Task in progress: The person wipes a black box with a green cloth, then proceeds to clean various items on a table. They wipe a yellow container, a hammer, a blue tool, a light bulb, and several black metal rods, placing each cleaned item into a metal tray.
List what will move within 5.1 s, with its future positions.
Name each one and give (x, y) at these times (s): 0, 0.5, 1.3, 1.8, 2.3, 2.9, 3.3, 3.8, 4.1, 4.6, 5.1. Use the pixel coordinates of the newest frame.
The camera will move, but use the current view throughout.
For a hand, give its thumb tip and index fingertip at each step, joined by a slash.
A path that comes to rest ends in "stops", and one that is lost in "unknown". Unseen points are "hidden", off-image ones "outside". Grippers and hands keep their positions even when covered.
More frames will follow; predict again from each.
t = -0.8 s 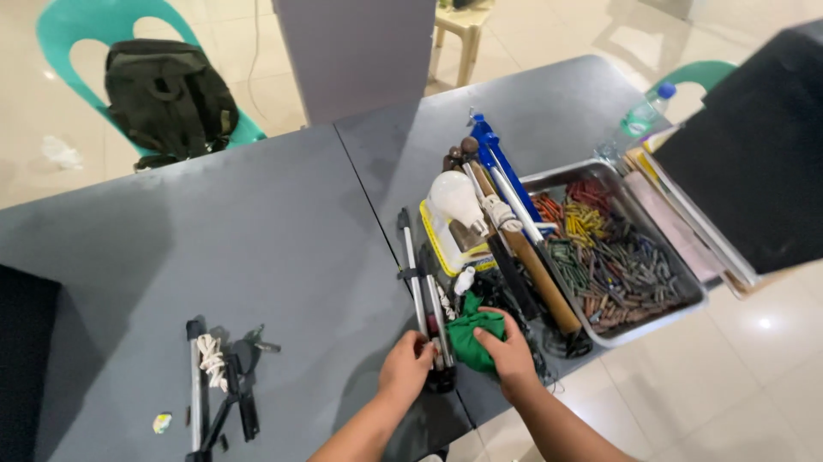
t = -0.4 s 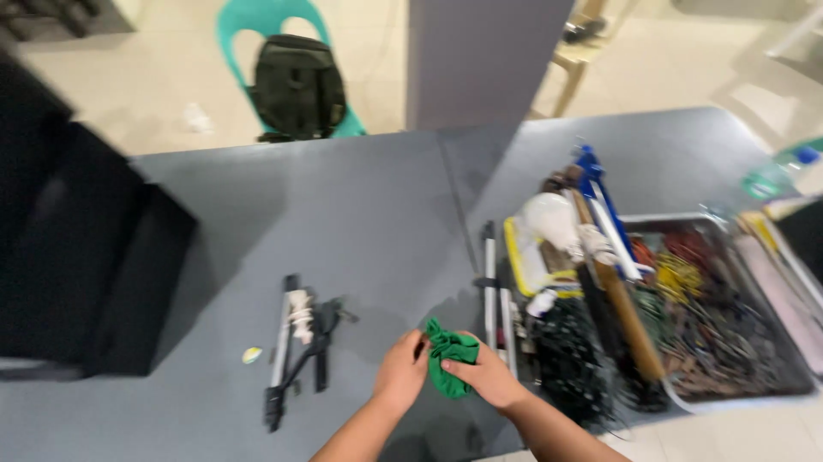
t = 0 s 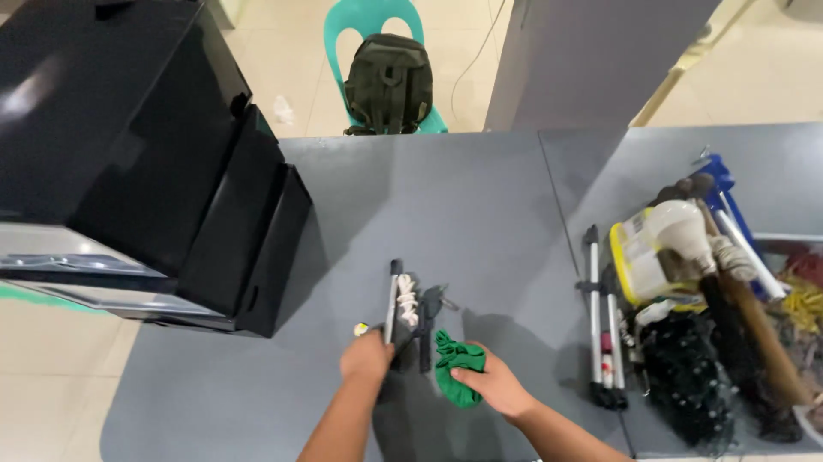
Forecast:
green cloth: (458, 370) (422, 334) (525, 364) (599, 386) (501, 352) (416, 379) (429, 386) (496, 386) (551, 392) (545, 377) (460, 360)
silver rod with black brace: (391, 314) (381, 294) (495, 318) (567, 323) (566, 317) stops
left hand: (389, 345)/(376, 341) (390, 336)/(385, 314) (499, 341)/(491, 330) (563, 358)/(546, 333) (456, 340)/(454, 319) (383, 353)/(379, 321) (389, 368)/(401, 352) (464, 376)/(473, 361) (530, 369)/(536, 355) (501, 348)/(495, 329) (385, 310)/(384, 308)
right hand: (455, 371)/(452, 353) (415, 331)/(409, 320) (521, 366)/(523, 340) (602, 388)/(614, 366) (506, 349)/(511, 323) (417, 382)/(418, 355) (431, 389)/(432, 362) (500, 385)/(502, 366) (554, 391)/(553, 371) (551, 372)/(542, 357) (460, 358)/(456, 344)

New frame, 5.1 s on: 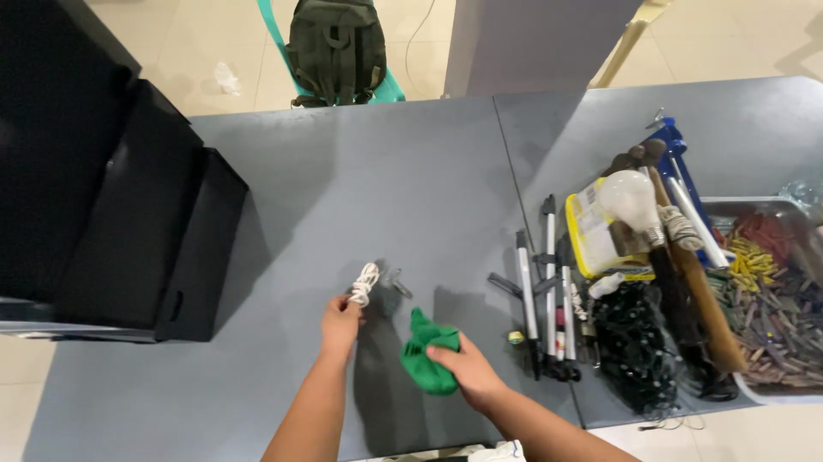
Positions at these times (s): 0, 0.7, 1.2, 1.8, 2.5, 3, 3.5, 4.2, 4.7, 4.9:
green cloth: (430, 354) (431, 352) (555, 357) (547, 341) (428, 339) (440, 348) (513, 367) (493, 347) (452, 368) (467, 377)
bundled white cord: (364, 285) (420, 317) (506, 330) (523, 321) stops
dark oval disc: (385, 296) (385, 296) (385, 296) (385, 296) (411, 310) (430, 319) hidden hidden (500, 314) (500, 314)
left hand: (355, 300)/(355, 298) (411, 345)/(412, 339) (493, 348)/(484, 334) (512, 353)/(501, 334) (413, 325)/(426, 327) (421, 328)/(427, 314) (495, 327)/(477, 307) (400, 304)/(403, 290) (395, 326)/(398, 317) (418, 335)/(422, 319)
right hand: (429, 352)/(426, 337) (421, 329)/(432, 319) (564, 342)/(565, 333) (550, 327)/(552, 314) (438, 369)/(419, 332) (446, 370)/(437, 338) (515, 368)/(518, 342) (493, 344)/(490, 321) (452, 368)/(449, 345) (467, 375)/(471, 351)

